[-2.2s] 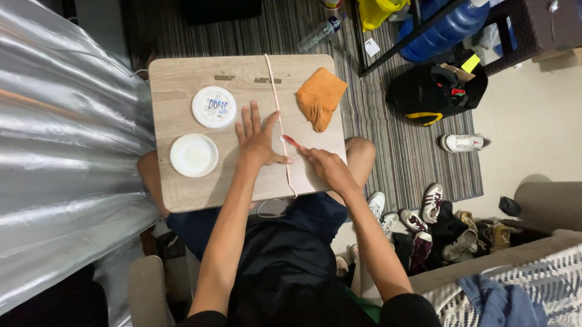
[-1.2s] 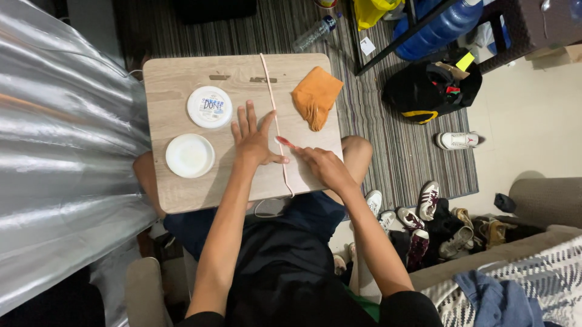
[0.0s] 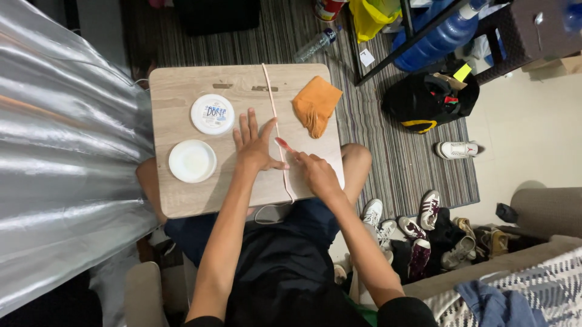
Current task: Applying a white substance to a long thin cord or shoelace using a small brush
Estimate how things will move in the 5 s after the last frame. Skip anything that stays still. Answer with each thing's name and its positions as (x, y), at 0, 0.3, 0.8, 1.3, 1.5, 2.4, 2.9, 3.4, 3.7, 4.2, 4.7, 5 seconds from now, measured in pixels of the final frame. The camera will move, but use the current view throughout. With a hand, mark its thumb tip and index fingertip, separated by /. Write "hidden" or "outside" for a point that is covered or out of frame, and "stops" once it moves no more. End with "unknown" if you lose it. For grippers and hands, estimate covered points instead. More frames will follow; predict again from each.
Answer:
right hand: (303, 164)/(296, 159) (300, 175)/(294, 168) (295, 174)/(291, 166) (291, 170)/(290, 165) stops

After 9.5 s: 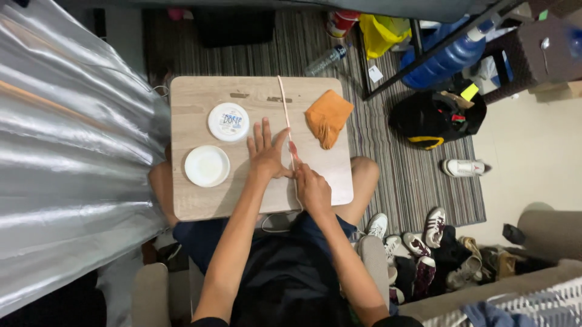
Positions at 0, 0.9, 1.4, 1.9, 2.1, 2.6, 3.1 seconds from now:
red toothbrush: (295, 154) (294, 153) (295, 155) (297, 157) (296, 159) (312, 159) (307, 166)
right hand: (299, 171)/(298, 169) (299, 172)/(299, 171) (300, 173)/(300, 172) (300, 173)/(299, 169) (298, 177)/(299, 173) (315, 174)/(314, 162) (311, 182)/(311, 170)

